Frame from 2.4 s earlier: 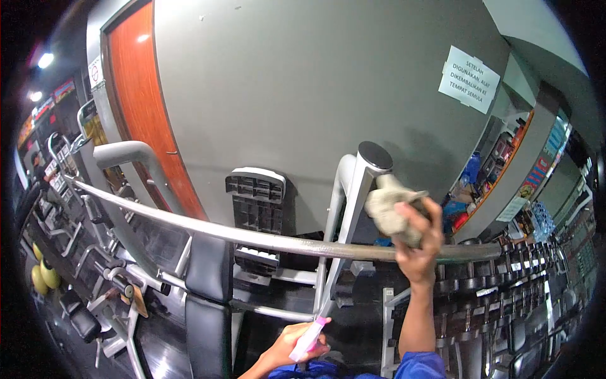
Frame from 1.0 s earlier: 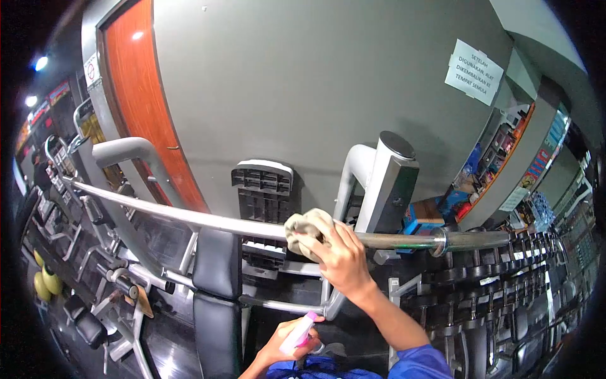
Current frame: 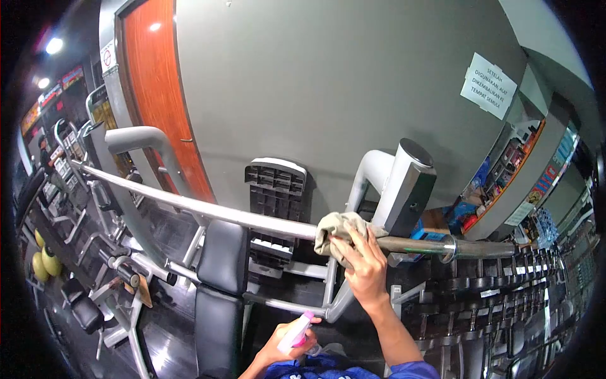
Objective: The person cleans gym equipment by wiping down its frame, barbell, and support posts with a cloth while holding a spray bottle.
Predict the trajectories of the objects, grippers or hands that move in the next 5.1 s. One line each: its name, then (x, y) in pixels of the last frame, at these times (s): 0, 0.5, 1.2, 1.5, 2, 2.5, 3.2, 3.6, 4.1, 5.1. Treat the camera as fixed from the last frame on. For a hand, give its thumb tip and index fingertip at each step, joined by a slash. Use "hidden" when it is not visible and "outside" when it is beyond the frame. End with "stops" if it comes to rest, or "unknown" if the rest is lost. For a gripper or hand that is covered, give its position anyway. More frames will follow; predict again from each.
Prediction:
beige cleaning cloth: (342, 233) (349, 251) (384, 226) (368, 241) (404, 230) (438, 240) (426, 243) (392, 285) (380, 281) (404, 274)
spray bottle with pink nozzle: (296, 334) (300, 333) (304, 335) (308, 338) (314, 339) (303, 339) (323, 342) (324, 352) outside (246, 349)
left hand: (313, 341)/(312, 338) (316, 340)/(315, 336) (319, 340)/(319, 337) (322, 345)/(324, 339) (328, 348)/(330, 339) (318, 348)/(324, 327) (333, 351)/(343, 329) (337, 362)/(343, 339) outside (255, 364)/(266, 353)
right hand: (350, 257)/(334, 239) (363, 256)/(359, 250) (381, 250)/(379, 229) (371, 260)/(366, 243) (413, 253)/(402, 235) (453, 257)/(441, 234) (430, 268)/(427, 252) (403, 290)/(406, 285) (377, 285)/(380, 277) (389, 283)/(399, 283)

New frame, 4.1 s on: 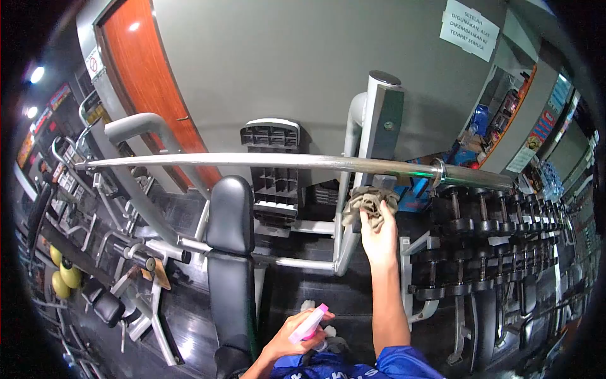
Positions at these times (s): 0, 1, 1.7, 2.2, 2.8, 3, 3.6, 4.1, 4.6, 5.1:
beige cleaning cloth: (369, 207) (387, 189) (356, 211) (355, 212) (348, 217) (365, 210) (338, 198) (329, 254) (360, 236) (356, 235)
spray bottle with pink nozzle: (310, 326) (243, 287) (265, 278) (272, 281) (266, 286) (268, 285) (279, 278) (274, 277) (282, 282) (285, 287)
left hand: (323, 336)/(330, 315) (253, 302)/(262, 287) (273, 290)/(282, 275) (282, 294)/(291, 277) (276, 297)/(283, 280) (275, 296)/(283, 279) (286, 289)/(294, 274) (282, 287)/(289, 271) (289, 293)/(297, 277) (291, 298)/(300, 283)
right hand: (367, 210)/(369, 203) (374, 201)/(383, 199) (361, 222)/(360, 212) (367, 223)/(363, 212) (348, 228)/(351, 216) (362, 217)/(370, 210) (337, 215)/(333, 207) (333, 255)/(335, 251) (353, 239)/(358, 240) (345, 241)/(348, 234)

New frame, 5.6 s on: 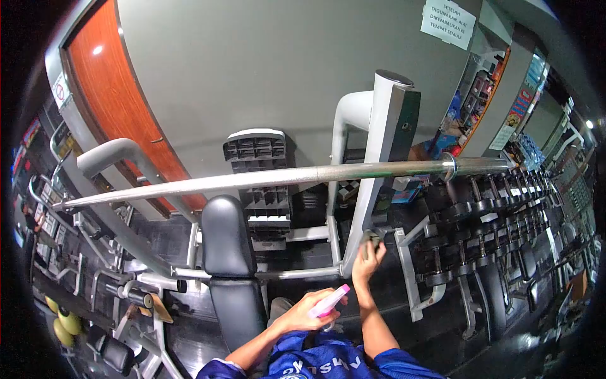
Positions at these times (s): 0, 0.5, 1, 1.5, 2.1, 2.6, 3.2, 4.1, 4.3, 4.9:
beige cleaning cloth: (372, 240) (374, 248) (376, 250) (385, 242) (389, 244) (364, 255) (366, 259) (357, 261) (362, 255) (380, 221)
spray bottle with pink nozzle: (327, 306) (317, 310) (321, 313) (320, 315) (318, 316) (322, 315) (329, 314) (316, 313) stops
left hand: (338, 314)/(345, 301) (329, 319)/(333, 300) (331, 323)/(337, 305) (331, 325)/(336, 307) (328, 324)/(332, 307) (333, 325)/(337, 306) (340, 324)/(343, 307) (328, 321)/(331, 305) stops
right hand: (361, 246)/(368, 239) (371, 249)/(379, 244) (386, 244)/(390, 243) (376, 251)/(381, 248) (377, 250)/(387, 247) (370, 251)/(373, 253) (377, 248)/(374, 248) (369, 249)/(367, 247) (377, 242)/(372, 243) (389, 229)/(384, 220)

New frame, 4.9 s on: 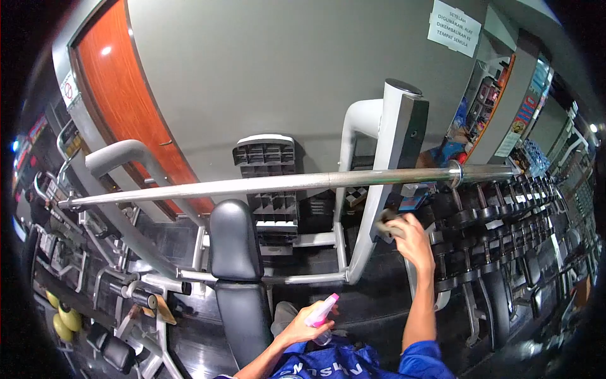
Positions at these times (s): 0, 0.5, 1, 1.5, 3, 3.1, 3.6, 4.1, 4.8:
beige cleaning cloth: (388, 226) (418, 219) (376, 227) (407, 257) (319, 256) (317, 259) (322, 245) (336, 253) (358, 242)
spray bottle with pink nozzle: (322, 316) (316, 315) (329, 313) (318, 303) (305, 271) (305, 270) (329, 264) (364, 267) (365, 255)
left hand: (333, 324)/(336, 306) (327, 323)/(329, 306) (339, 323)/(345, 306) (329, 306)/(329, 286) (310, 273)/(327, 258) (309, 270)/(324, 257) (333, 274)/(340, 251) (339, 241)/(334, 230) (351, 223)/(352, 223)
right hand: (397, 234)/(392, 226) (417, 227)/(414, 221) (390, 232)/(380, 227) (409, 251)/(412, 243) (319, 263)/(331, 253) (315, 262)/(329, 249) (319, 268)/(339, 249) (358, 258)/(370, 248) (363, 243)/(370, 242)

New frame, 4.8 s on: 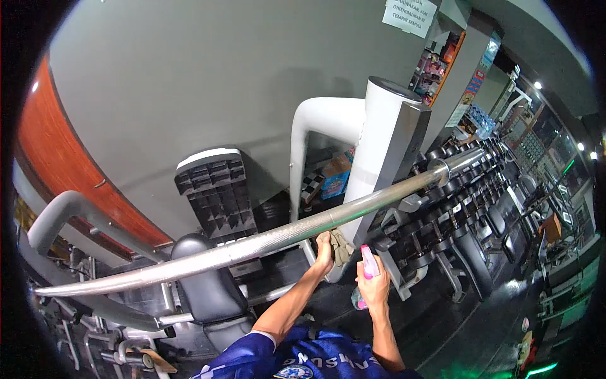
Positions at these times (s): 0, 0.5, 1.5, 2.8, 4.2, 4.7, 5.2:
beige cleaning cloth: (339, 249) (334, 227) (334, 247) (363, 242) (379, 240) (318, 313) (314, 343)
spray bottle with pink nozzle: (366, 273) (368, 278) (367, 292) (370, 300) (358, 314) (359, 344) (358, 373)
left hand: (326, 232)/(326, 231) (330, 215)/(327, 210) (349, 251)/(343, 242) (359, 242)/(357, 226) (375, 252)/(381, 232) (318, 299)/(322, 293) (300, 334)/(316, 332)
right hand: (361, 262)/(366, 258) (360, 272)/(366, 266) (359, 284)/(366, 276) (362, 294)/(370, 285) (351, 309)/(357, 300) (351, 338)/(357, 329) (348, 374)/(358, 362)

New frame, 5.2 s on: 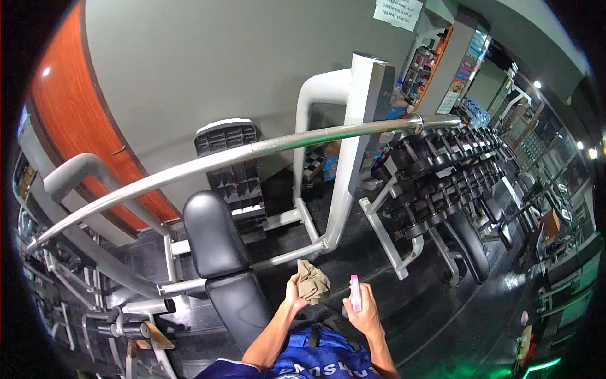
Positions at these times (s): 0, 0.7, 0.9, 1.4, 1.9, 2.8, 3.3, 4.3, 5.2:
beige cleaning cloth: (312, 282) (334, 239) (335, 206) (342, 197) (343, 230) (334, 200) (382, 167) (363, 239) (418, 197)
spray bottle with pink nozzle: (354, 297) (390, 264) (396, 250) (396, 231) (396, 233) (402, 244) (392, 246) (360, 267) (379, 248)
left hand: (300, 272)/(315, 271) (318, 229)/(334, 225) (330, 199)/(333, 193) (355, 202)/(340, 194) (344, 226)/(334, 217) (335, 196)/(329, 189) (375, 179)/(379, 161) (376, 280)/(362, 245) (395, 246)/(394, 228)
right hand: (345, 298)/(354, 284) (377, 266)/(386, 249) (386, 254)/(392, 240) (388, 237)/(389, 222) (389, 239)/(388, 224) (393, 249)/(395, 237) (383, 251)/(386, 237) (354, 282)/(363, 253) (433, 193)/(422, 182)

